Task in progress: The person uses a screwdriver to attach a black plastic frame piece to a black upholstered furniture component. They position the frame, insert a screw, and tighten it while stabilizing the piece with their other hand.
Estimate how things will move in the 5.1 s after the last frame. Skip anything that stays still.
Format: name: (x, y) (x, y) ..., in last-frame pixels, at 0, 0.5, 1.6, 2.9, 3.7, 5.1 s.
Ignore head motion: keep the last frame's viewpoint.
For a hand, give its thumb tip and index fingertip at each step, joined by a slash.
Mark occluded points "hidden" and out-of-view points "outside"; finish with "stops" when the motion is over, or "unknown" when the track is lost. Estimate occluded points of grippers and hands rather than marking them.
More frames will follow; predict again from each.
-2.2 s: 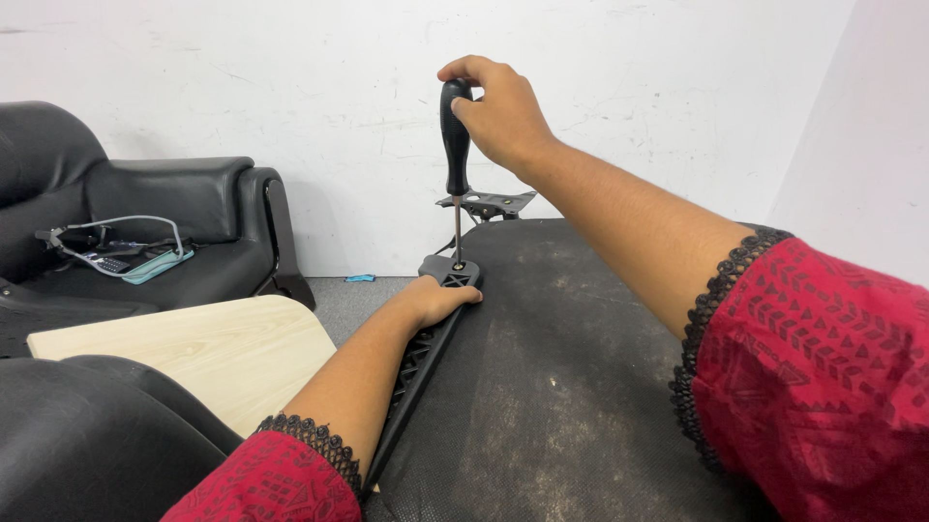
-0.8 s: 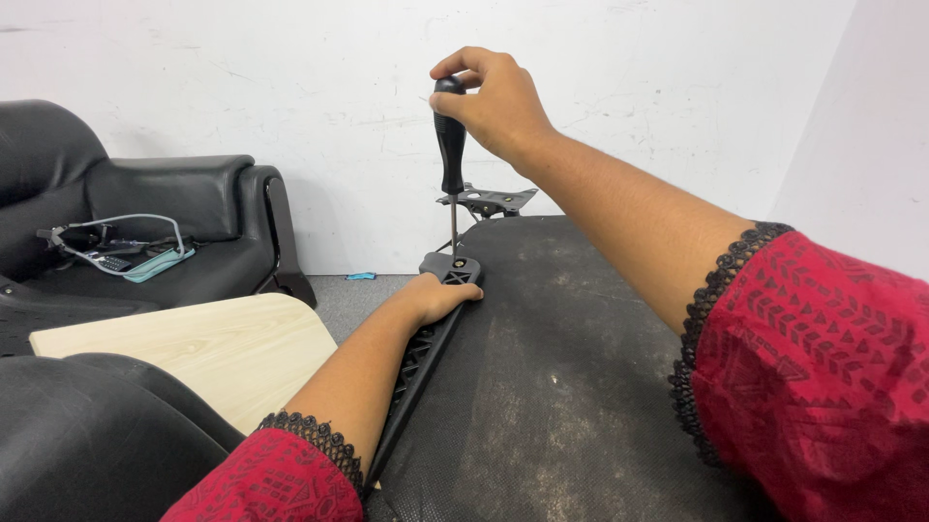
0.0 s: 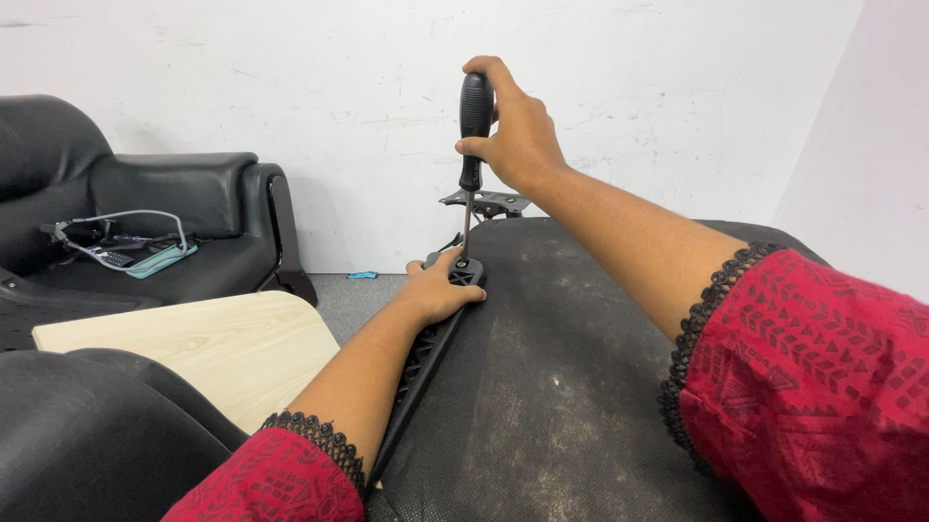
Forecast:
black-handled screwdriver: (472, 157) (471, 158) (466, 158) (456, 159) stops
right hand: (460, 147)/(466, 75) (456, 147)/(465, 76) (450, 101)/(464, 84) (436, 107)/(450, 85) (448, 103)/(446, 81) (438, 119)/(435, 80)

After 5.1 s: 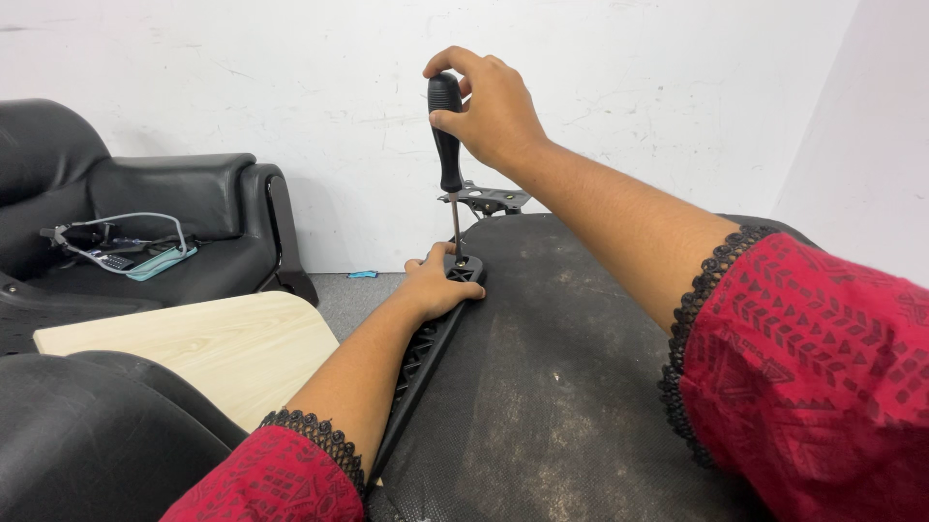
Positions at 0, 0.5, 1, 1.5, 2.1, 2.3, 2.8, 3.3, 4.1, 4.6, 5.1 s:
right hand: (435, 117)/(432, 78) (421, 109)/(428, 82) (442, 98)/(430, 75) (442, 100)/(436, 65) (413, 106)/(428, 82) (433, 96)/(424, 69) (437, 103)/(446, 72) (443, 113)/(457, 72) (428, 136)/(423, 71) (445, 130)/(434, 68) (441, 99)/(444, 72)

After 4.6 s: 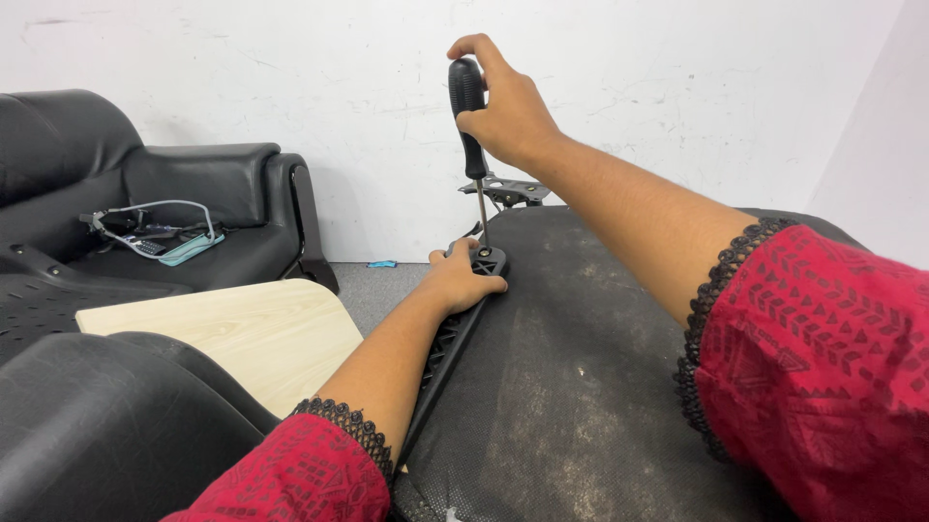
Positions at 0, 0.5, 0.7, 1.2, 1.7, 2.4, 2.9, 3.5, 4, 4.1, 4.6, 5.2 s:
left hand: (501, 289)/(469, 243) (502, 291)/(451, 242) (502, 290)/(473, 245) (502, 290)/(476, 237) (501, 291)/(472, 240) (501, 290)/(471, 242) (500, 290)/(472, 242) (500, 290)/(473, 237) (501, 291)/(471, 239) (501, 291)/(472, 237) (501, 290)/(472, 241) (502, 290)/(474, 246)
right hand: (467, 121)/(457, 57) (463, 89)/(466, 62) (472, 93)/(468, 59) (477, 136)/(467, 60) (482, 134)/(463, 56) (471, 134)/(457, 58) (451, 83)/(463, 68) (466, 78)/(453, 63) (453, 86)/(456, 58) (455, 85)/(455, 57) (448, 91)/(450, 67) (459, 97)/(447, 61)

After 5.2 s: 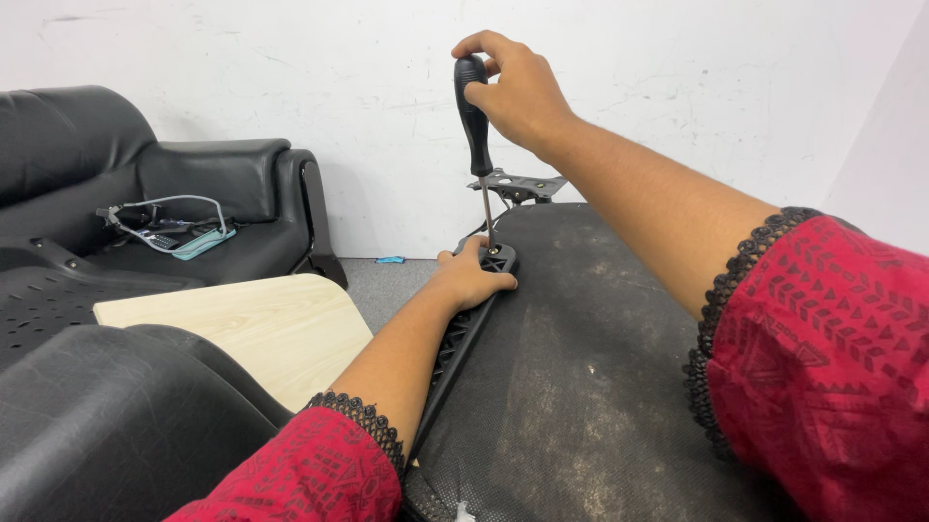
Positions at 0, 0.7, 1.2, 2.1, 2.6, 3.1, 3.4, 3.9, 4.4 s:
right hand: (472, 92)/(461, 56) (470, 93)/(454, 56) (457, 90)/(453, 65) (472, 83)/(456, 51) (481, 98)/(485, 57) (473, 114)/(475, 59) (477, 121)/(472, 61) (473, 111)/(471, 62) (486, 80)/(474, 54)

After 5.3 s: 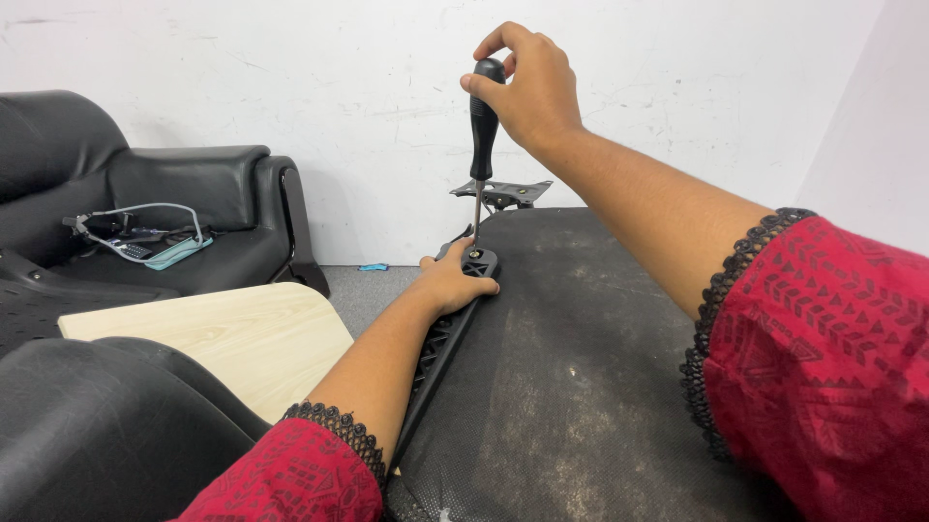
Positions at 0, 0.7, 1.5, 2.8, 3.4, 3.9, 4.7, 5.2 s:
right hand: (466, 83)/(483, 64) (461, 81)/(483, 64) (457, 117)/(472, 63) (463, 74)/(460, 57) (462, 100)/(463, 59) (452, 106)/(460, 65) (450, 119)/(455, 65) (466, 88)/(459, 53)

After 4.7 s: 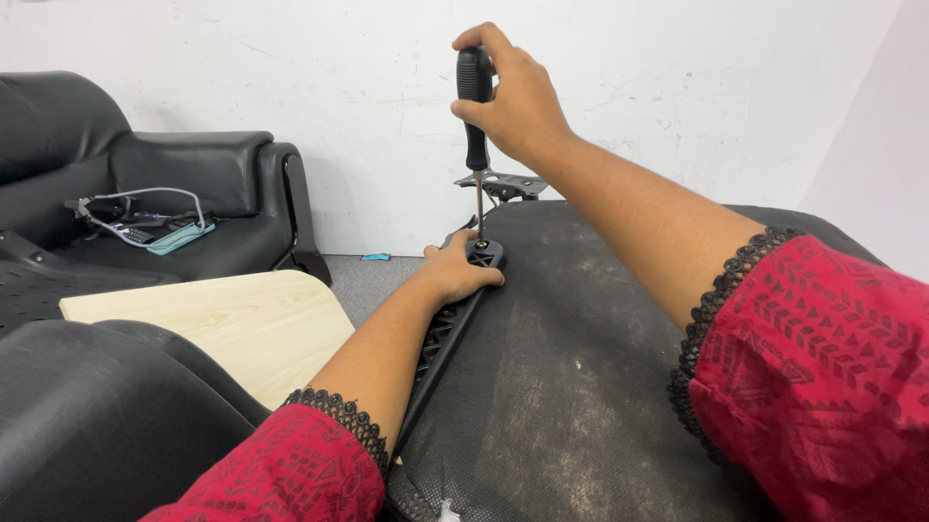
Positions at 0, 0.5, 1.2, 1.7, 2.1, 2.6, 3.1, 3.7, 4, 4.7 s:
right hand: (455, 107)/(461, 51) (471, 75)/(465, 38) (460, 73)/(456, 41) (453, 75)/(462, 49) (462, 72)/(452, 36) (474, 74)/(473, 37) (457, 73)/(469, 52) (473, 70)/(473, 45) (470, 81)/(474, 42) (469, 88)/(467, 38)

